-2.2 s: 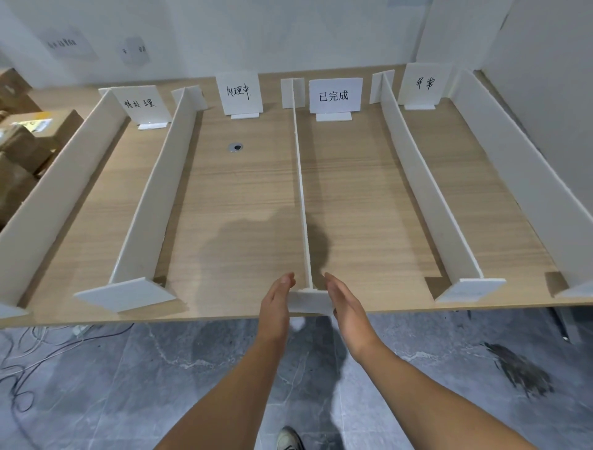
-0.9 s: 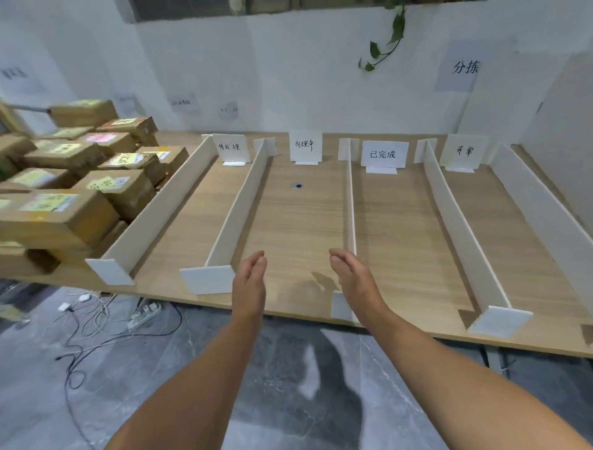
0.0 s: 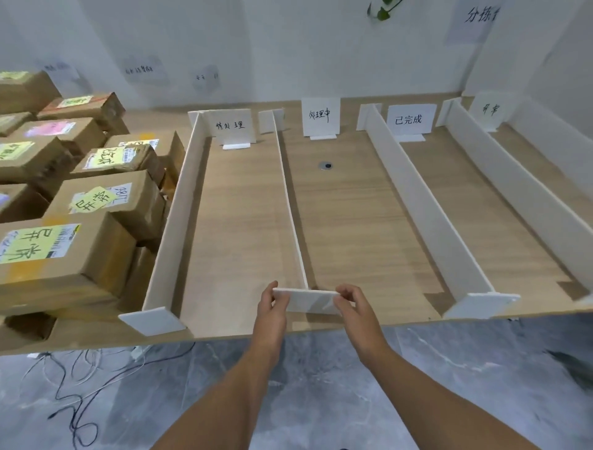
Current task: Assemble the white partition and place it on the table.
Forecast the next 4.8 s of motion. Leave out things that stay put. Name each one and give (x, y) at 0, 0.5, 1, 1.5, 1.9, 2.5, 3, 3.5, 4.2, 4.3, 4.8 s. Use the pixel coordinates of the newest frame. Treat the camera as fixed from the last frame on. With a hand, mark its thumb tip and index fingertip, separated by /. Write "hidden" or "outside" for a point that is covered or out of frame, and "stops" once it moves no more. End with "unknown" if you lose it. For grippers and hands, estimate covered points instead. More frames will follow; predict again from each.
white partition with wide end plates: (291, 206) (295, 208) (292, 213) (317, 204) (313, 210) (303, 211) stops
left hand: (283, 289)/(277, 280) (300, 282)/(308, 286) (303, 267)/(315, 271) (310, 260)/(320, 266) (298, 279)/(313, 282) (278, 291)/(297, 292) (277, 286)/(295, 290) (279, 285)/(289, 282) (293, 295)/(288, 287) (292, 295)/(288, 287) (285, 287)/(277, 278)
right hand: (336, 297)/(334, 292) (364, 295)/(359, 286) (338, 286)/(327, 285) (342, 287)/(330, 284) (335, 280)/(326, 272) (306, 280)/(296, 274) (309, 284)/(298, 276) (326, 295)/(322, 281) (333, 297)/(331, 286) (332, 295)/(330, 285) (339, 286)/(338, 275)

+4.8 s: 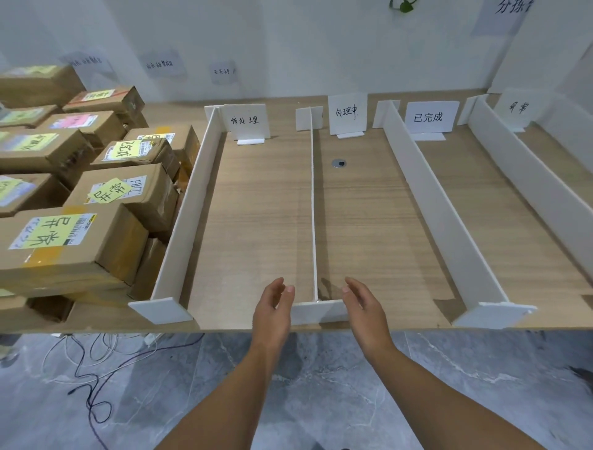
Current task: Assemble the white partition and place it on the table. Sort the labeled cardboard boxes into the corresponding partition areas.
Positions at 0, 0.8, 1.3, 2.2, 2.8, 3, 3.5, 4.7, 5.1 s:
white partition with narrow end plates: (193, 206) (193, 206) (192, 212) (225, 204) (206, 209) (203, 210) (207, 208) (202, 202) (202, 202)
cardboard box with orange tape and yellow 异常 note: (65, 249) (65, 249) (65, 249) (65, 249) (65, 249) (65, 249) (65, 249) (65, 249) (78, 247)
left hand: (289, 285)/(282, 276) (118, 300)/(116, 291) (157, 296)/(162, 297) (191, 285)/(198, 270) (163, 300)/(168, 288) (155, 304)/(160, 293) (154, 296)/(161, 287) outside outside
right hand: (344, 287)/(344, 275) (191, 284)/(193, 273) (180, 301)/(173, 300) (214, 286)/(213, 278) (188, 299)/(185, 293) (181, 304)/(180, 297) (180, 302)/(181, 295) (79, 278)/(79, 252) (63, 247)/(80, 226)

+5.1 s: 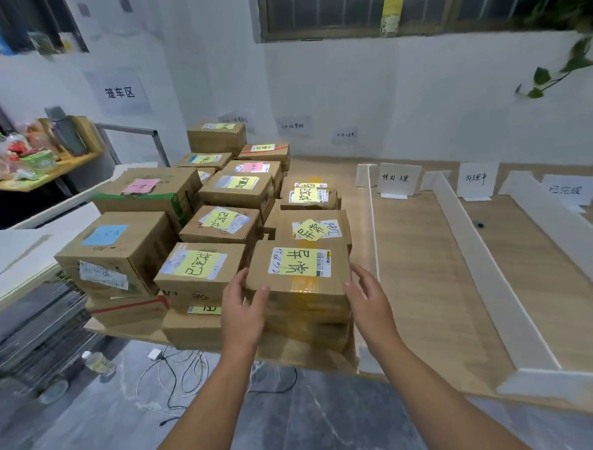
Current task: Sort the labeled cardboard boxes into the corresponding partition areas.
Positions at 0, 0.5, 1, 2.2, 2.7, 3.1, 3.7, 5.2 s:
cardboard box with orange tape and yellow 异常 note: (299, 276) (299, 274) (327, 253) outside outside outside outside outside
left hand: (265, 281)/(247, 264) (263, 278)/(252, 258) (285, 264)/(273, 236) outside outside outside outside outside
right hand: (348, 278)/(351, 261) (330, 276)/(343, 261) (371, 275)/(386, 251) outside outside outside outside outside

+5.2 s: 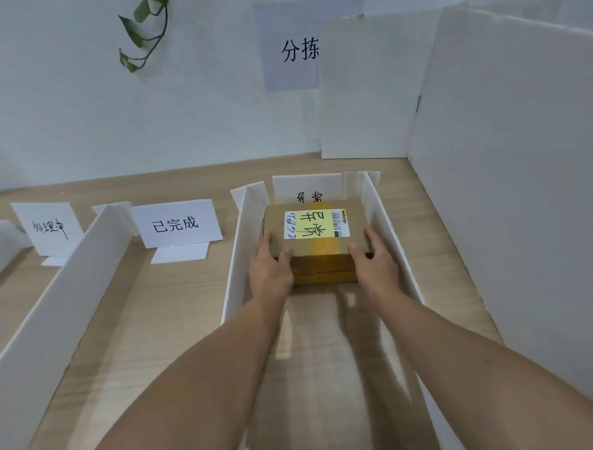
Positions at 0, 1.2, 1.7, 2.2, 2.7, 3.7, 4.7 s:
left hand: (284, 245)/(266, 232) outside unknown
right hand: (354, 242)/(368, 223) (67, 422)/(109, 334) unknown

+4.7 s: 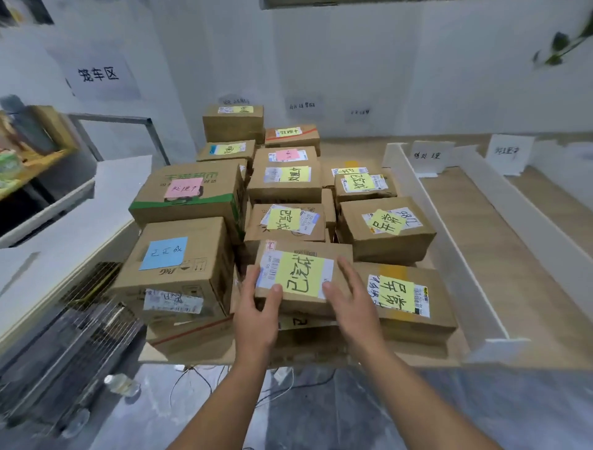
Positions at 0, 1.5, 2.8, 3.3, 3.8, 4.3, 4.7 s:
small cardboard box with yellow 已完成 note: (301, 276) outside outside outside outside (591, 185) (583, 181)
left hand: (278, 281)/(261, 260) outside outside outside outside outside outside
right hand: (325, 280)/(338, 253) outside outside outside outside outside outside

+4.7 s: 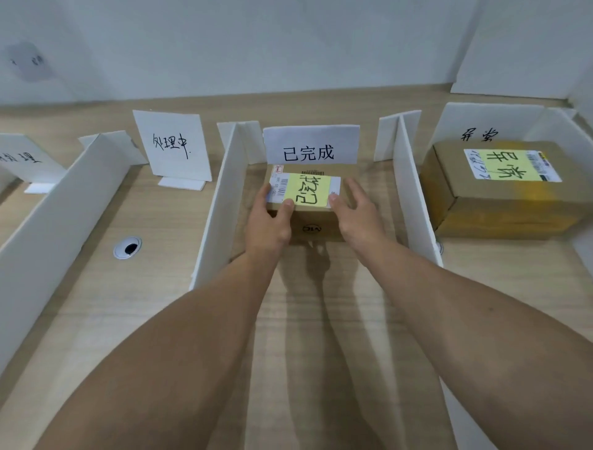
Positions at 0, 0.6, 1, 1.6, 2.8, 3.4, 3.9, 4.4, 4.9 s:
left hand: (290, 198)/(268, 184) (267, 213)/(232, 175) unknown

